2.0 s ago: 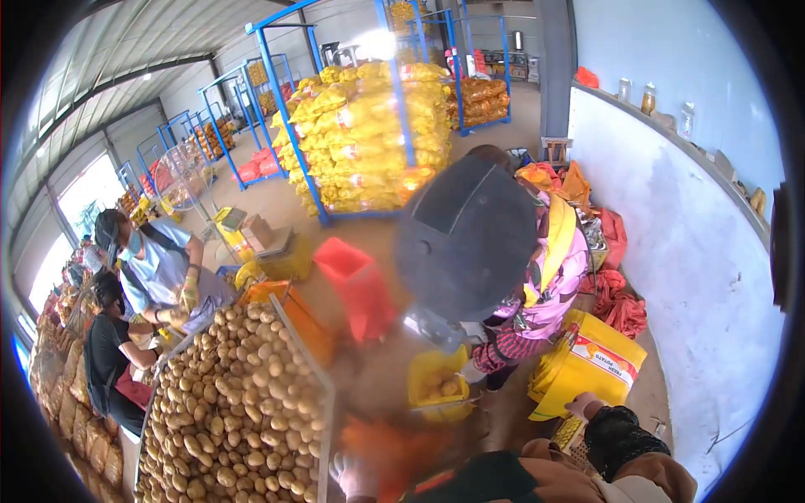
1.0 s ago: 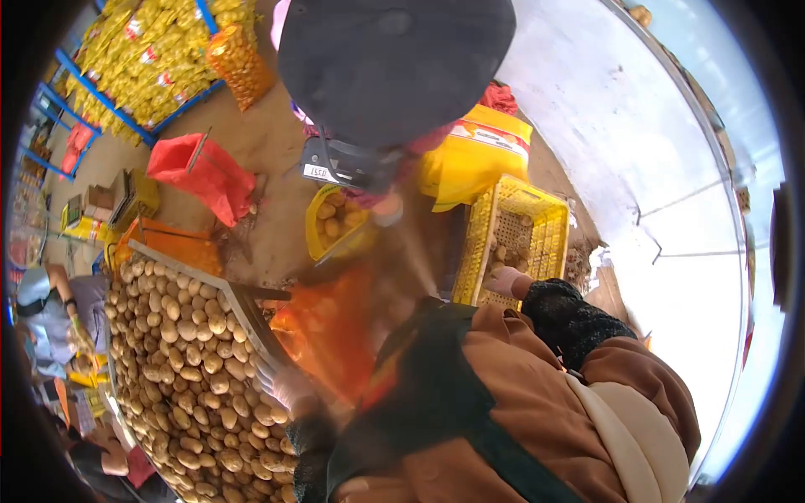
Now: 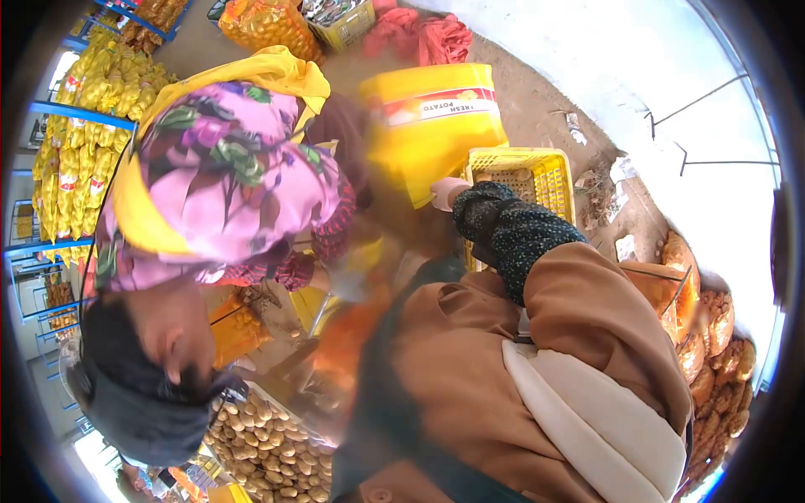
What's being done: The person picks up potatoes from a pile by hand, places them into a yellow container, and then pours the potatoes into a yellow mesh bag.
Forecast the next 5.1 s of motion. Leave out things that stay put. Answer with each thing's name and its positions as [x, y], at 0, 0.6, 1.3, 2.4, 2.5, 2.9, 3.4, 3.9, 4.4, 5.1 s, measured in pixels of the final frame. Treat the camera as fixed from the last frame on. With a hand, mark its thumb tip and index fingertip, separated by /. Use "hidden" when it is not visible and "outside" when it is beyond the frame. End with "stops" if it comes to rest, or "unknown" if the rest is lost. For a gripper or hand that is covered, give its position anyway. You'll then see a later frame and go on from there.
yellow mesh bag: [431, 128] [430, 122] [431, 122] [347, 211] [342, 237] [306, 250] [244, 292] [253, 297] [263, 291] [295, 280]
left hand: [340, 409]/[315, 405] [350, 389]/[326, 387] [370, 387]/[344, 393] [318, 295]/[288, 257] [311, 280]/[290, 233] [265, 304]/[265, 286] [254, 329]/[250, 322] [260, 338]/[254, 331] [236, 351]/[241, 339] [267, 334]/[275, 325]
right hand: [434, 201]/[436, 197] [399, 188]/[399, 187] [421, 187]/[424, 187] [347, 201]/[349, 192] [324, 231]/[324, 219] [250, 188]/[242, 183] [262, 357]/[243, 327] [259, 349]/[257, 344] [262, 330]/[255, 325] [284, 299]/[289, 290]

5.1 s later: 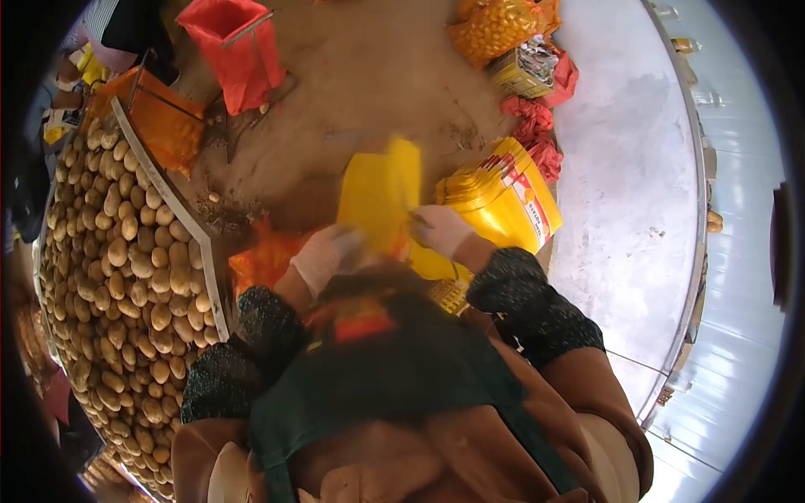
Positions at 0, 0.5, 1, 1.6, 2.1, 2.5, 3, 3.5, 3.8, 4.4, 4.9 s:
yellow mesh bag: [381, 201] [319, 248] [287, 262] [292, 213] [305, 224] [341, 213] [371, 191] [364, 174] [374, 172] [371, 158] [364, 139]
left hand: [357, 234]/[364, 231] [325, 239]/[327, 230] [298, 246]/[299, 230] [278, 256]/[272, 240] [309, 224]/[287, 166] [302, 213]/[306, 206] [330, 216]/[332, 177] [334, 203]/[334, 178] [324, 184]/[326, 176] [317, 170]/[320, 164] [306, 148]/[309, 142]
right hand: [411, 226]/[410, 219] [331, 252]/[343, 248] [315, 256]/[322, 246] [354, 160]/[361, 158] [339, 225]/[338, 216] [372, 213]/[370, 207] [383, 197]/[383, 188] [384, 189]/[385, 181] [410, 166]/[407, 159] [404, 154]/[401, 141] [401, 141]/[397, 138]

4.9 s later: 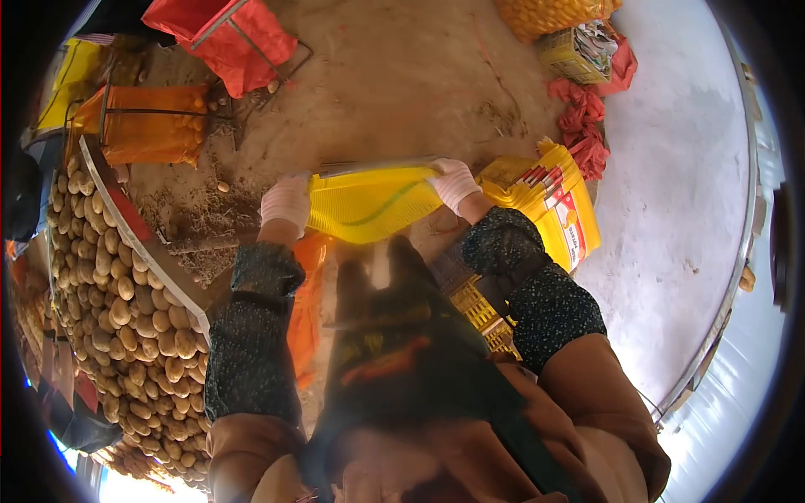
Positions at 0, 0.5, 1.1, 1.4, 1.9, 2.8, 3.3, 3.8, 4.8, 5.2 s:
yellow mesh bag: [371, 201] [363, 205] [367, 253] [366, 260] [366, 253] [368, 237] [347, 307] [335, 298] stops
metal wire bag stand: [375, 170] [375, 170] [375, 170] [375, 170] [375, 170] [377, 239] [358, 307] [344, 300] stops
left hand: [302, 190]/[306, 176] [298, 219]/[289, 207] [302, 283]/[295, 281] [312, 290]/[302, 288] [325, 283]/[321, 281] [318, 440]/[311, 428] [264, 466]/[254, 467] [195, 457]/[181, 460] [194, 489]/[188, 479] [188, 486]/[182, 475]
right hand: [427, 174]/[422, 167] [424, 204]/[428, 179] [412, 282]/[430, 254] [411, 292]/[427, 268] [399, 283]/[409, 268] [420, 283]/[429, 255] [345, 350]/[334, 336] [226, 428]/[207, 424] [177, 423]/[168, 417] [146, 430]/[126, 408]

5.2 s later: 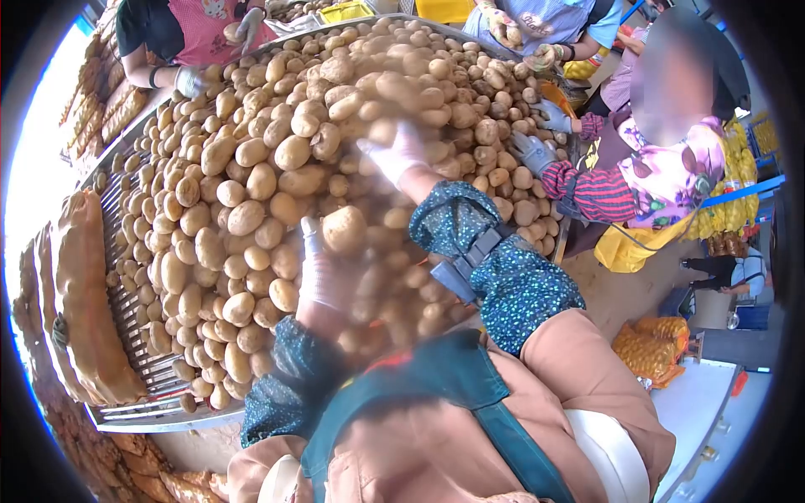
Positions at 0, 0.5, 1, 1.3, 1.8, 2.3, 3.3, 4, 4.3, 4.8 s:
round tan potato: [343, 228] [373, 241] [418, 296] [415, 308] [432, 342] [495, 331] hidden hidden hidden hidden
pale oval potato: [381, 132] [404, 200] [440, 253] [436, 275] [457, 316] [502, 326] [566, 347] hidden hidden hidden
large oval potato: hidden [432, 181] [458, 263] [482, 282] [461, 335] [500, 356] [560, 365] hidden hidden hidden
tan potato: hidden hidden hidden hidden hidden hidden hidden hidden [447, 250] [396, 300]
left hand: [311, 219]/[361, 221] [347, 222]/[366, 221] [426, 262]/[440, 241] [418, 268]/[441, 269] [455, 309]/[459, 300] [500, 318]/[491, 302] [521, 323]/[516, 312] [409, 200]/[388, 170] [429, 254]/[429, 236] [325, 394]/[316, 359]
right hand: [359, 146]/[390, 121] [456, 177]/[419, 169] [455, 283]/[442, 244] [493, 289]/[468, 255] [482, 318]/[454, 307] [507, 333]/[487, 336] [569, 351]/[563, 352] [512, 322]/[517, 305] [448, 254]/[434, 241] [405, 291]/[385, 285]

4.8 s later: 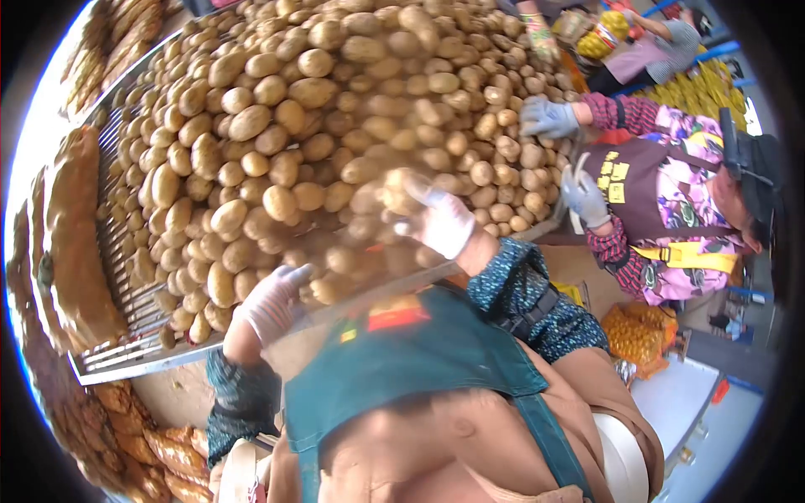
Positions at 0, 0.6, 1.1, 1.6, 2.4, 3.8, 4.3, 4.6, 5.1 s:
tan potato: [402, 191] [317, 267] [275, 283] [303, 242] [353, 176] [559, 343] hidden hidden hidden
tan potato: hidden [291, 220] [303, 207] [354, 191] [381, 179] [561, 324] hidden hidden hidden
tan potato: hidden hidden hidden hidden [462, 185] [573, 323] hidden hidden hidden
left hand: [314, 310]/[307, 270] [292, 262]/[310, 246] [270, 254]/[280, 250] [337, 223]/[329, 197] [353, 172]/[355, 155] [522, 296]/[516, 276] [460, 251]/[455, 211] [435, 234]/[441, 214] [413, 177]/[414, 149]
right hand: [414, 180]/[392, 178] [331, 262]/[306, 241] [304, 213]/[307, 174] [372, 223]/[347, 195] [471, 145]/[457, 152] [581, 326]/[571, 315] [550, 283]/[547, 275] [457, 244]/[453, 218] [445, 242]/[450, 220]

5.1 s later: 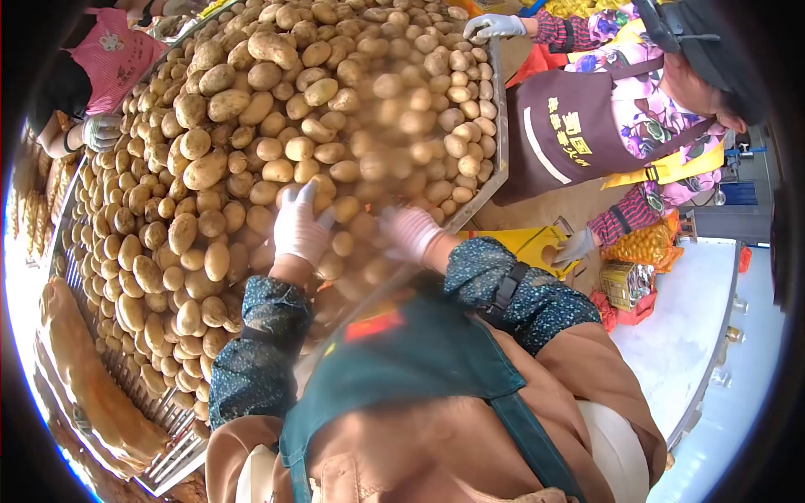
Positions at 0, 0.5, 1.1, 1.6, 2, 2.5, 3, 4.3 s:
smooth oval potato: [321, 191] [348, 241] [349, 247] [336, 277] [299, 299] [283, 312] [282, 303] hidden
smooth round potato: hidden hidden hidden [350, 229] [304, 257] [278, 273] [279, 262] hidden
left hand: [326, 211]/[313, 182] [325, 198]/[361, 205] [344, 213]/[354, 211] [339, 242]/[365, 213] [276, 246]/[315, 238] [249, 265]/[280, 254] [250, 258]/[280, 247] [325, 224]/[357, 235]
right hand: [391, 253]/[388, 228] [381, 212]/[380, 202] [390, 193]/[402, 192] [363, 250]/[357, 212] [370, 207]/[343, 187] [376, 153]/[370, 138] [358, 210]/[348, 184] [346, 233]/[351, 219]

